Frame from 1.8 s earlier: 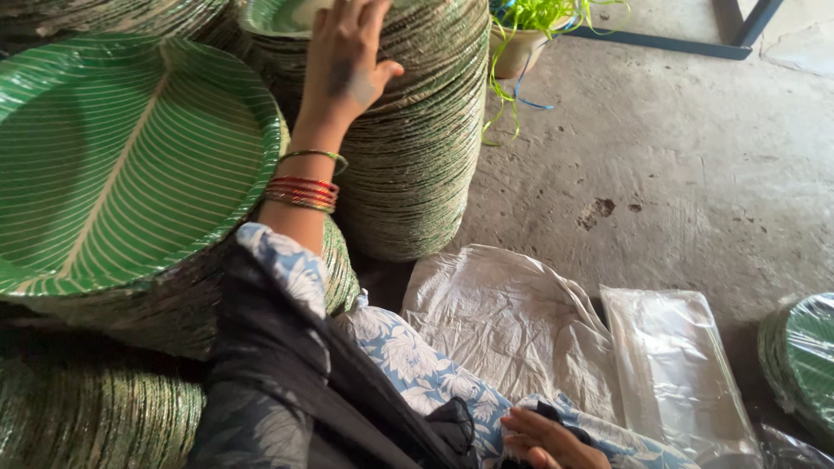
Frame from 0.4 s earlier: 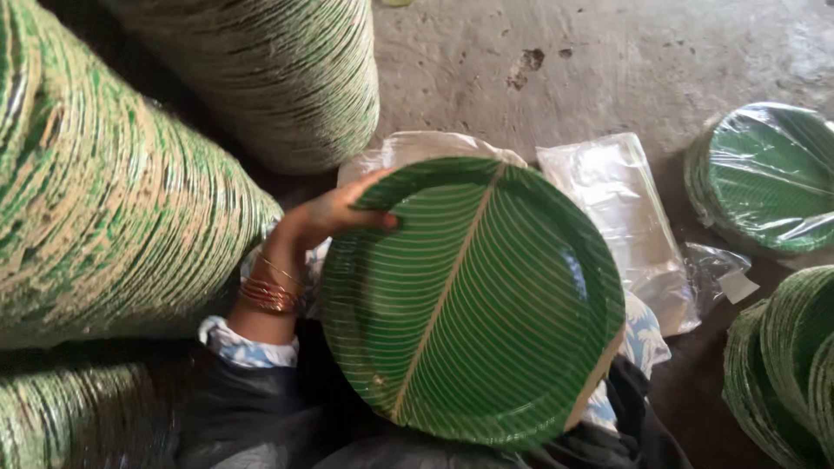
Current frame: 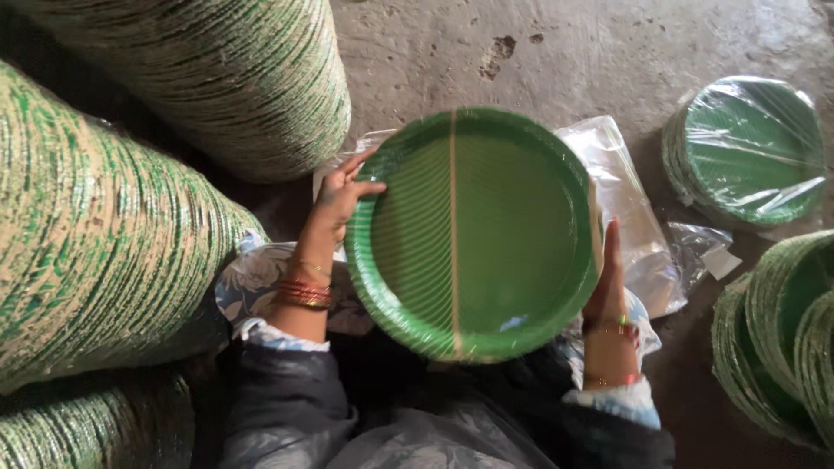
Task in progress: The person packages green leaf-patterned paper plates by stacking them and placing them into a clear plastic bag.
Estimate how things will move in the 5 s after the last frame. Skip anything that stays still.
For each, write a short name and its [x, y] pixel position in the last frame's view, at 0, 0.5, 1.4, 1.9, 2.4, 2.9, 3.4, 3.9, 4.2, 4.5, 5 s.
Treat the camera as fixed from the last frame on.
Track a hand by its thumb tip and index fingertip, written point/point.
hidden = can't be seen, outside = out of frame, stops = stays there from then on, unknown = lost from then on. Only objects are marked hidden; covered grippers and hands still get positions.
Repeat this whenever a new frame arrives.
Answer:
stack of green paper plates: [472, 234] [458, 196] [450, 181] [440, 219] [379, 193] [396, 172] stops
green leaf-patterned paper plate: hidden hidden [449, 172] [493, 153] [562, 156] [566, 168] [566, 168] hidden hidden hidden hidden
green leaf-patterned paper plate: hidden hidden hidden hidden [379, 193] [392, 173] [397, 167] [589, 166] [574, 177] [574, 171] hidden
green leaf-patterned paper plate: hidden hidden hidden hidden hidden hidden hidden [395, 174] [395, 174] [407, 171] [613, 156]
left hand: [380, 191]/[377, 151] [380, 192]/[367, 168] [344, 160]/[362, 160] [384, 187]/[380, 190] [310, 170]/[288, 150] [441, 219]/[432, 210] [456, 229]/[460, 221] [443, 248]/[445, 231] [444, 247]/[442, 243] [453, 229]/[457, 213] [448, 233]/[450, 218]
right hand: [613, 227]/[579, 207] [428, 291]/[427, 260] [436, 269]/[430, 260] [507, 231]/[496, 224] [528, 200]/[531, 208] [485, 214]/[493, 205] [485, 210]/[481, 211] [622, 215]/[632, 208] [606, 230]/[630, 241] [570, 201]/[561, 199] [648, 215]/[682, 206]

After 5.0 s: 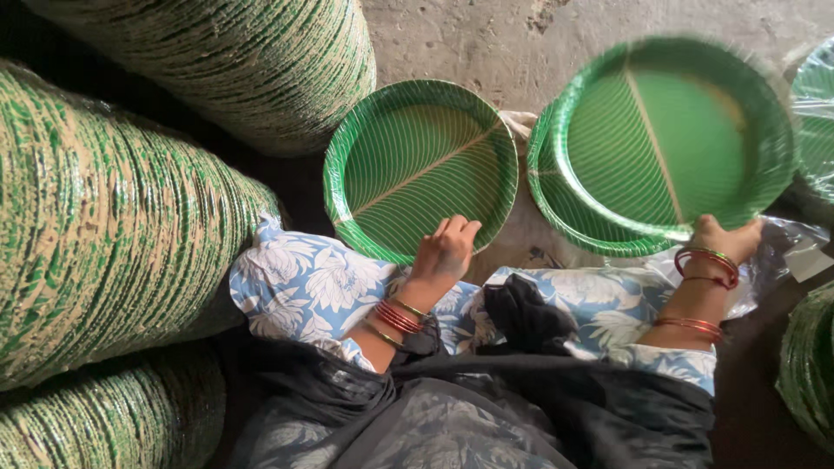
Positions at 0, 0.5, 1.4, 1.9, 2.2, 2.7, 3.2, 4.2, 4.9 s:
green leaf-patterned paper plate: [671, 139] [621, 156] hidden hidden hidden hidden hidden hidden hidden
green leaf-patterned paper plate: [421, 171] [421, 171] [623, 145] [622, 160] [622, 160] hidden hidden hidden hidden
green leaf-patterned paper plate: hidden hidden [415, 170] [425, 168] [499, 140] [628, 146] [632, 159] hidden hidden
green leaf-patterned paper plate: hidden hidden hidden hidden [411, 172] [411, 172] [457, 159] [624, 154] [624, 154]
left hand: [473, 239]/[477, 222] [469, 246]/[468, 244] [474, 255]/[463, 240] [480, 234]/[481, 231] [495, 273]/[502, 266] [464, 248]/[467, 246] [495, 258]/[508, 249] [508, 260]/[515, 250] [533, 305]/[562, 304]
right hand: [707, 210]/[751, 200] [658, 221]/[726, 227] [691, 214]/[707, 201] [589, 198]/[565, 191] [601, 184]/[604, 168] [679, 229]/[691, 225] [533, 193]/[557, 165] [406, 354]/[370, 316] [460, 256]/[458, 224]

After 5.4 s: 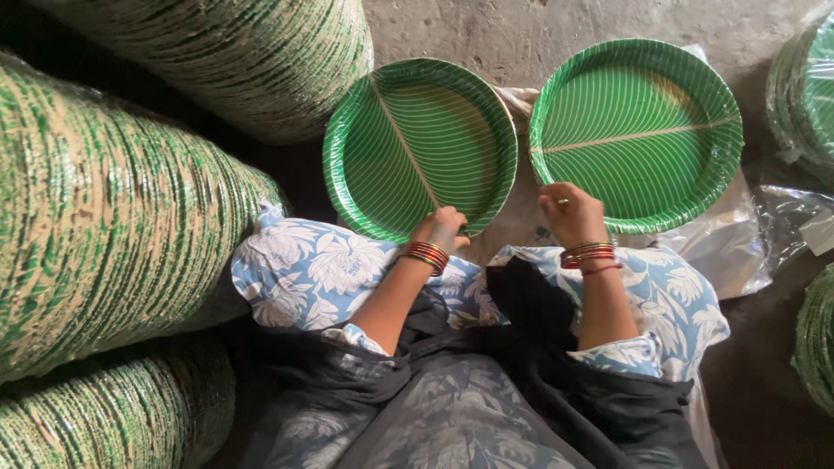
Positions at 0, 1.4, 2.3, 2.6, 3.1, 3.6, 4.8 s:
green leaf-patterned paper plate: [420, 151] [633, 136] hidden hidden hidden hidden hidden
green leaf-patterned paper plate: hidden [418, 155] [655, 88] [632, 134] [631, 143] hidden hidden
green leaf-patterned paper plate: hidden hidden [414, 155] [414, 155] [426, 151] [668, 75] [630, 140]
green leaf-patterned paper plate: hidden hidden hidden hidden hidden [414, 150] [503, 106]
left hand: [467, 242]/[463, 223] [457, 235]/[459, 232] [425, 191]/[427, 186] [467, 238]/[458, 223] [474, 202]/[472, 206] [429, 176]/[433, 181] [462, 208]/[474, 197]
right hand: [543, 198]/[547, 188] [665, 208]/[689, 229] [682, 176]/[714, 177] [680, 202]/[694, 204] [613, 160]/[647, 151] [701, 173]/[734, 151] [579, 164]/[602, 141]

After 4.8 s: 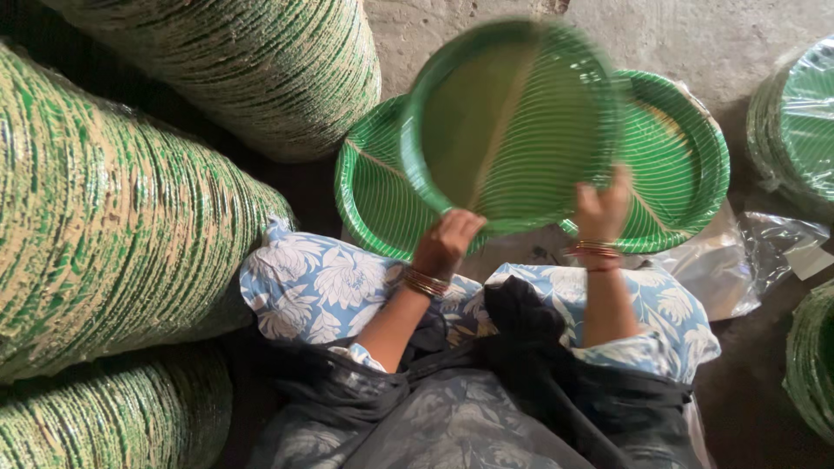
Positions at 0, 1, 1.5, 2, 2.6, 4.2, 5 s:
green leaf-patterned paper plate: [511, 126] [640, 144] [627, 146] [627, 146] [627, 146] hidden hidden
green leaf-patterned paper plate: [420, 179] [420, 179] [420, 179] [420, 179] [472, 146] [636, 119] hidden
triangular paper scrap: hidden [514, 90] [514, 90] [553, 56] hidden [511, 88] [511, 88]
left hand: [470, 224]/[481, 214] [460, 235]/[462, 239] [471, 243]/[491, 211] [471, 244]/[471, 236] [492, 235]/[502, 216] [538, 245]/[551, 222] [545, 201]/[541, 200]
right hand: [584, 184]/[607, 162] [680, 217]/[729, 213] [548, 85]/[567, 64] [584, 60]/[592, 51] [573, 173]/[562, 166] [682, 203]/[709, 198] [574, 180]/[599, 144]

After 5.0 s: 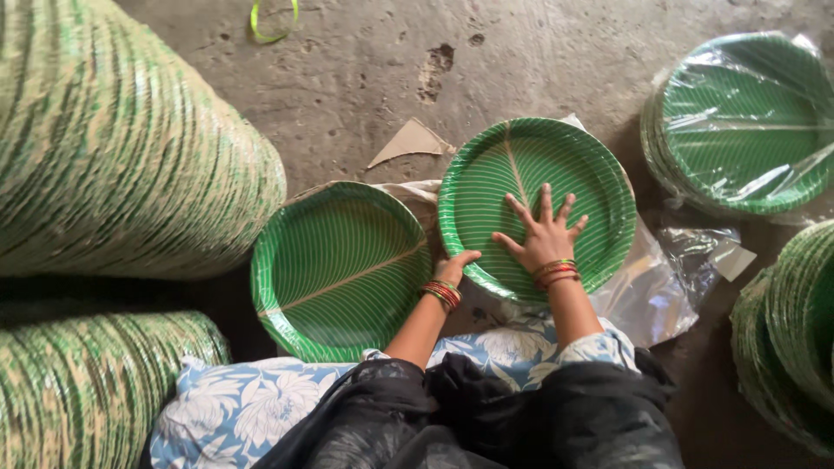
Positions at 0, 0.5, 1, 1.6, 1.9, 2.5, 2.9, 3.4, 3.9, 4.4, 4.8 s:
stack of green paper plates: [537, 208] [534, 199] outside outside outside outside outside hidden hidden hidden hidden
green leaf-patterned paper plate: [341, 271] [341, 271] [341, 271] [341, 271] [341, 271] [341, 271] [341, 271] [341, 271] [369, 281] [547, 218] [529, 239]
left hand: [477, 253]/[474, 250] [460, 259]/[448, 246] outside [475, 397]/[478, 356] [426, 370]/[419, 335] [412, 371]/[403, 329] [420, 362]/[421, 343] [414, 346]/[418, 345] [419, 357]/[415, 364] [383, 324]/[375, 325] [406, 337]/[407, 338]
right hand: [494, 238]/[511, 197] [569, 229]/[627, 201] outside outside outside outside outside [464, 334]/[465, 313] [467, 283]/[475, 263] [625, 256]/[639, 240] [533, 277]/[555, 252]

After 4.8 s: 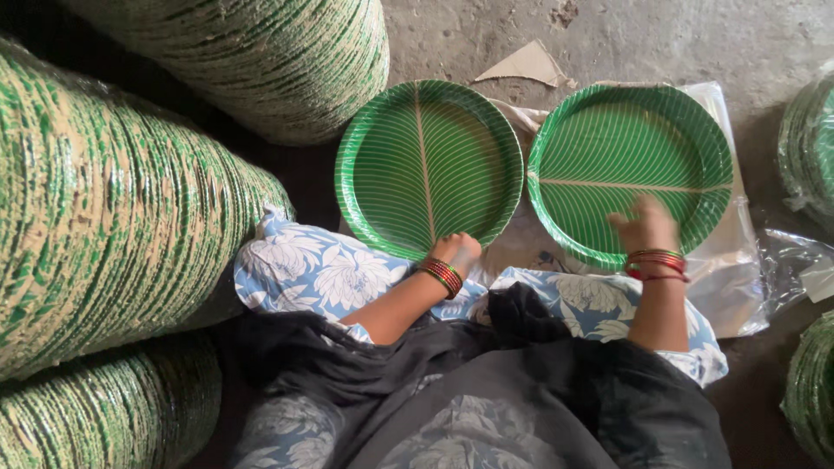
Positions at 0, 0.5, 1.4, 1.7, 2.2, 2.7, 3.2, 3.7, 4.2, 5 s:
green leaf-patterned paper plate: [429, 169] [438, 166] [639, 178] [639, 180] [635, 193] [635, 193] hidden hidden hidden hidden
green leaf-patterned paper plate: hidden hidden [434, 167] [434, 167] [436, 170] [444, 166] [664, 194] [625, 185] [641, 186] hidden
green leaf-patterned paper plate: hidden hidden hidden hidden hidden hidden [433, 170] [433, 170] [466, 177] [633, 185]
left hand: [464, 247]/[462, 250] [484, 229]/[479, 232] [470, 260]/[464, 236] [463, 253]/[462, 249] [457, 248]/[458, 246] [493, 236]/[489, 238] [477, 229]/[466, 224] [462, 241]/[463, 241] [508, 249]/[504, 248] [473, 236]/[467, 238]
right hand: [611, 225]/[643, 208] [506, 238]/[502, 200] [574, 228]/[573, 226] [551, 230]/[553, 227] [513, 220]/[523, 208] [509, 216]/[522, 224] [712, 262]/[718, 268] [664, 254]/[683, 256] [541, 213]/[551, 213] [696, 254]/[722, 250]

